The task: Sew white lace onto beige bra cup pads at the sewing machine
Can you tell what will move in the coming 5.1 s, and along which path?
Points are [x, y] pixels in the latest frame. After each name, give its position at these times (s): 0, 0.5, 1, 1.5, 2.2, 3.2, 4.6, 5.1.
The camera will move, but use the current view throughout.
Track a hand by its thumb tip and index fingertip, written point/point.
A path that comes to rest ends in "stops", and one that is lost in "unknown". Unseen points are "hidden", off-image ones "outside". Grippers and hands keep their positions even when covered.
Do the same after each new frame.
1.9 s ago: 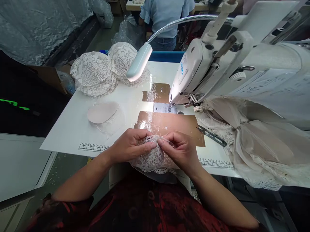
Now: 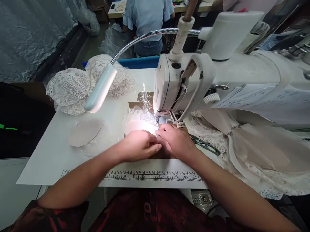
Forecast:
beige bra cup pad with white lace: [142, 126] [141, 123] [142, 119] [140, 120] [146, 154] [151, 151] [145, 139] [144, 138]
left hand: [160, 143]/[153, 147] [155, 131]/[159, 130] [156, 127]/[157, 125] [150, 125]/[154, 118] [148, 132]/[151, 128] [152, 145]/[156, 138] [151, 137]/[152, 133] [149, 134]/[147, 138]
right hand: [163, 137]/[158, 137] [164, 133]/[157, 130] [167, 134]/[157, 130] [169, 134]/[158, 129] [164, 141]/[155, 140] [168, 134]/[160, 130] [168, 129]/[162, 128] [168, 129]/[162, 127]

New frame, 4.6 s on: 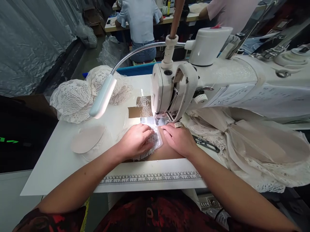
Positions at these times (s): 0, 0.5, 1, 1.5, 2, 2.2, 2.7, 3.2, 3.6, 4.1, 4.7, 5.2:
beige bra cup pad with white lace: [146, 142] [146, 141] [145, 141] [141, 140] [141, 139] [141, 139] [141, 139] [140, 140] [139, 139] [140, 135] [139, 125] [138, 119]
left hand: [152, 139]/[153, 136] [149, 137]/[148, 141] [148, 137]/[147, 140] [152, 146]/[156, 144] [150, 147]/[157, 145] [150, 148]/[157, 145] [153, 148]/[158, 144] [152, 147]/[160, 138] [149, 145]/[157, 135] [146, 138]/[157, 129] [149, 133]/[157, 130] [149, 127]/[156, 123]
right hand: [167, 131]/[162, 130] [168, 131]/[162, 129] [170, 135]/[165, 139] [172, 152]/[160, 149] [171, 152]/[161, 148] [171, 152]/[160, 148] [172, 150]/[161, 145] [170, 149]/[161, 146] [169, 148]/[162, 147] [167, 142]/[161, 142] [167, 136]/[159, 133] [164, 131]/[157, 127]

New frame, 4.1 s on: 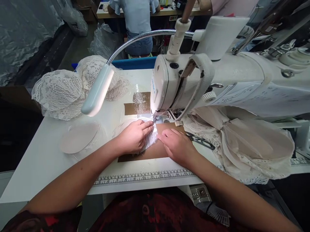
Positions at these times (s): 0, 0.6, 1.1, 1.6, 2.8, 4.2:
beige bra cup pad with white lace: [137, 133] [135, 122] [135, 116] [138, 123] [140, 137] [141, 134]
left hand: [143, 136]/[154, 127] [147, 130]/[155, 127] [146, 124]/[154, 120] [144, 127]/[149, 121] [149, 127]/[145, 130] [148, 131]/[153, 126]
right hand: [165, 140]/[159, 140] [164, 134]/[156, 131] [162, 129]/[154, 125] [164, 129]/[155, 123] [165, 130]/[157, 125] [167, 132]/[156, 128]

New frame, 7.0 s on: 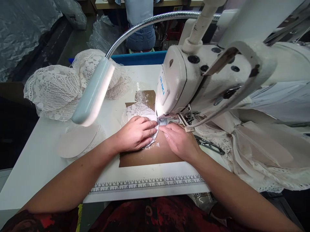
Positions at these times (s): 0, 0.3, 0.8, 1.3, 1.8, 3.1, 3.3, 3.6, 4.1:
beige bra cup pad with white lace: [140, 124] [142, 122] [144, 123] [143, 122] [143, 121] [140, 117] [137, 116] [136, 117] [140, 117]
left hand: [153, 139]/[158, 131] [153, 137]/[160, 131] [155, 137]/[159, 128] [154, 132]/[148, 136] [157, 136]/[158, 134] [151, 131]/[153, 132] [152, 127]/[152, 131] [150, 133]/[154, 132] [154, 138]/[157, 132]
right hand: [167, 134]/[158, 127] [167, 134]/[158, 130] [167, 133]/[159, 128] [169, 134]/[160, 127] [168, 134]/[160, 130] [164, 131]/[160, 125] [160, 131]/[158, 125] [158, 130]/[157, 131] [166, 138]/[159, 135]

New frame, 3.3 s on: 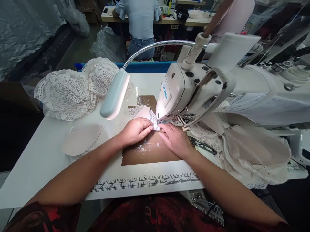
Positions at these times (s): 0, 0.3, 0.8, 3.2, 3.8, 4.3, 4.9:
beige bra cup pad with white lace: [142, 117] [142, 117] [143, 118] [127, 111] stops
beige bra cup pad with white lace: [82, 140] [82, 140] [82, 140] [99, 176] [139, 170] [140, 190] [147, 155]
left hand: [153, 127]/[153, 131] [151, 134]/[155, 132] [155, 138]/[158, 132] [100, 162]/[104, 153] [131, 166]/[135, 164] [126, 190]/[134, 182] [144, 140]/[140, 141]
right hand: [160, 132]/[158, 127] [159, 131]/[158, 132] [166, 138]/[159, 136] [165, 135]/[156, 133] [166, 136]/[157, 134] [166, 136]/[157, 134] [166, 141]/[160, 143]

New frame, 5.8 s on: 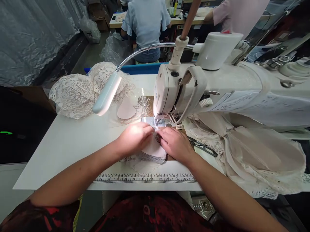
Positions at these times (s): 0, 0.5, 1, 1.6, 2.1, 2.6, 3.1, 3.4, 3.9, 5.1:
beige bra cup pad with white lace: [150, 147] [150, 151] [150, 152] [149, 152] [148, 149] [147, 145] [144, 142] [143, 141] [142, 139] [142, 136]
left hand: [151, 132]/[151, 132] [152, 139]/[153, 136] [153, 145]/[152, 136] [150, 143]/[152, 134] [150, 140]/[157, 129] [151, 136]/[157, 126] [150, 138]/[156, 131] [153, 142]/[155, 134] [150, 140]/[155, 132] [151, 135]/[158, 130]
right hand: [160, 137]/[157, 135] [159, 138]/[155, 133] [158, 138]/[155, 134] [158, 138]/[155, 133] [159, 138]/[156, 132] [159, 135]/[157, 130] [164, 132]/[158, 129] [166, 131]/[159, 128] [165, 136]/[156, 132] [164, 134]/[156, 128]

